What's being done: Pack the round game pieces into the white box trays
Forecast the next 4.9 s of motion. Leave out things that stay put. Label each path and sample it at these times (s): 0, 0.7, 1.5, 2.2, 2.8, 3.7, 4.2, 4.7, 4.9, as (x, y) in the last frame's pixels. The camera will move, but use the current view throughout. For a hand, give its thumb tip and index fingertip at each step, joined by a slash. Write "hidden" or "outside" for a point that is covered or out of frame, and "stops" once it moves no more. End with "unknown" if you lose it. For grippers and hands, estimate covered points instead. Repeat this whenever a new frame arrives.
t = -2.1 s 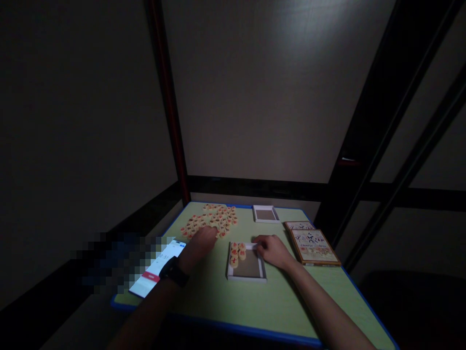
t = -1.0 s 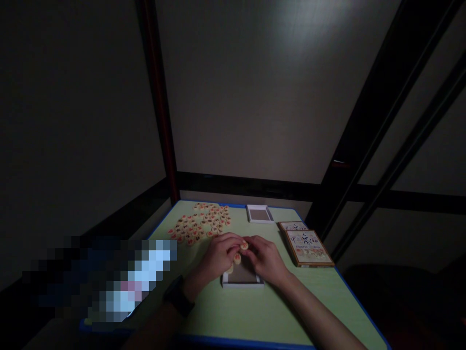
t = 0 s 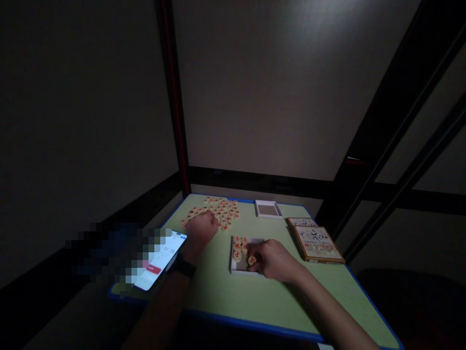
round wooden chess piece: hidden hidden (249, 234) (251, 236) (246, 257) stops
left hand: (211, 217)/(210, 219) (215, 229)/(221, 227) (250, 237)/(247, 232) (249, 234)/(247, 232) (205, 206)/(206, 205) (226, 232)/(228, 226) (225, 231)/(228, 226) (222, 232)/(224, 225) (223, 232)/(223, 226)
right hand: (255, 267)/(252, 264) (254, 263)/(248, 260) (249, 243)/(245, 231) (250, 241)/(247, 236) (251, 264)/(240, 255) (252, 260)/(243, 246) (251, 265)/(247, 247) (253, 265)/(247, 247) (254, 263)/(247, 246)

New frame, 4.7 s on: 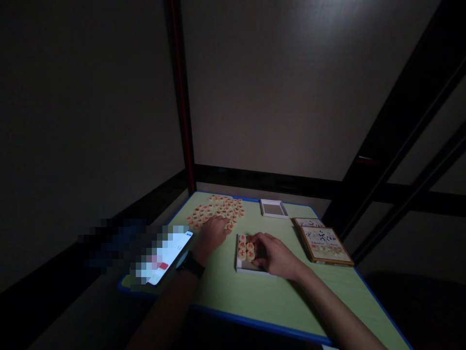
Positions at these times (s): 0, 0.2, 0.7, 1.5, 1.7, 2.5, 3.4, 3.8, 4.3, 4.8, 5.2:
round wooden chess piece: hidden hidden hidden hidden hidden hidden hidden hidden (233, 205) (257, 230) (252, 234)
left hand: (228, 230)/(229, 223) (228, 230)/(228, 224) (227, 229)/(228, 225) (238, 232)/(240, 234) (232, 229)/(238, 228) (257, 249)/(260, 248) (257, 252)/(255, 251) (258, 251)/(254, 249) (252, 242)/(253, 240) (237, 230)/(237, 230) (234, 226)/(235, 228)
right hand: (258, 263)/(252, 246) (259, 262)/(252, 244) (260, 263)/(251, 246) (253, 223)/(247, 222) (241, 214)/(238, 216) (237, 212)/(233, 214) (236, 212)/(230, 210) (236, 213)/(231, 207) (237, 209)/(231, 205) (255, 229)/(254, 232) (251, 238)/(250, 236)

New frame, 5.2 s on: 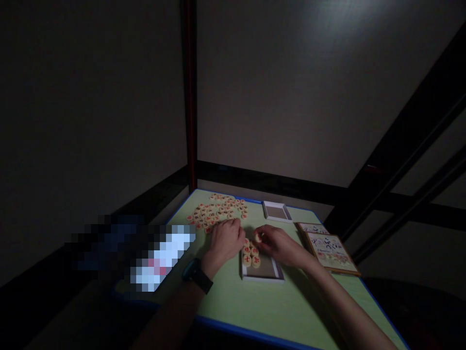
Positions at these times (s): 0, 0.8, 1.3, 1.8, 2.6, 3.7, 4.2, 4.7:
round wooden chess piece: (258, 238) (264, 263) (250, 267) (248, 268) stops
right hand: (257, 243)/(256, 241) (267, 276)/(262, 266) (250, 278)/(249, 272) (249, 279)/(248, 277) (267, 273)/(265, 278) (253, 277)/(252, 272) (251, 284)/(257, 283) (247, 278)/(259, 281)

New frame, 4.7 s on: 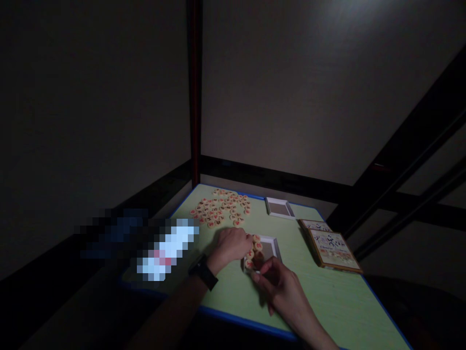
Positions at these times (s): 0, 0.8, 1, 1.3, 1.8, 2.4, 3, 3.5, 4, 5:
round wooden chess piece: hidden hidden hidden hidden hidden (233, 205) (260, 240) (251, 264) stops
right hand: (250, 271)/(261, 275) (256, 269)/(265, 278) (272, 248)/(277, 258) (281, 223)/(283, 232) (276, 231)/(277, 240) (281, 228)/(279, 232) (266, 245)/(261, 237) (255, 269)/(249, 269) (255, 269)/(248, 268) (265, 257)/(257, 255)

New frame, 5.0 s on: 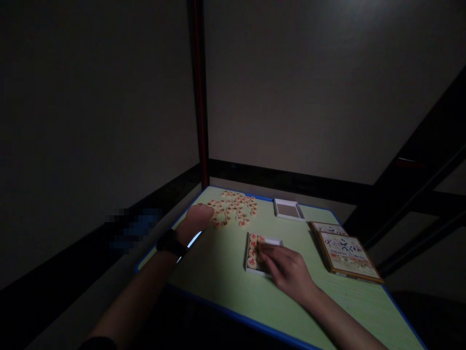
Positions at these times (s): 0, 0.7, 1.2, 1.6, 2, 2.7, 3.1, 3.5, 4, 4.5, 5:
round wooden chess piece: hidden hidden (278, 238) (277, 239) (276, 253) (267, 267) (262, 266) (260, 266) (261, 267) (261, 267) hidden
left hand: (207, 216)/(208, 220) (223, 219)/(220, 223) (271, 246)/(267, 249) (268, 262)/(264, 266) (255, 241)/(259, 243) (253, 238)/(247, 243) (253, 239)/(247, 244) (254, 240)/(248, 245) (216, 223)/(217, 223) (217, 222)/(221, 221) (264, 252)/(266, 248)
right hand: (266, 257)/(258, 255) (271, 248)/(263, 245) (276, 241)/(272, 233) (274, 242)/(273, 235) (273, 259)/(271, 254) (272, 279)/(269, 266) (267, 280)/(266, 268) (265, 279)/(265, 270) (276, 244)/(276, 249) (274, 244)/(275, 250) (270, 249)/(276, 251)

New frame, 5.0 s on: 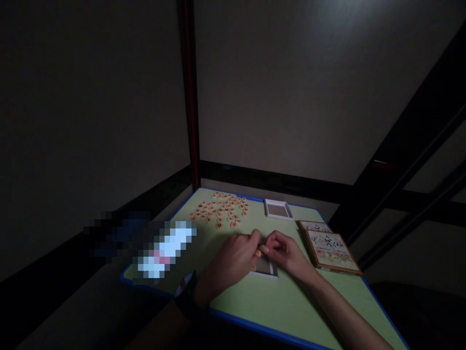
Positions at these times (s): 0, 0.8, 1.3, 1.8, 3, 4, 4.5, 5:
round wooden chess piece: (258, 252) (253, 265) (252, 265) (245, 272) stops
left hand: (255, 252)/(257, 247) (237, 248)/(233, 257) (236, 240)/(232, 249) (239, 218)/(243, 213) (238, 214)/(238, 219) (258, 236)/(256, 239) (254, 229)/(252, 234) (252, 225)/(250, 232)
right hand: (261, 248)/(267, 250) (251, 268)/(261, 270) (253, 257)/(264, 268) (271, 233)/(269, 233) (248, 206)/(244, 204) (230, 212)/(225, 213) (222, 211)/(219, 214) (216, 209)/(209, 211)

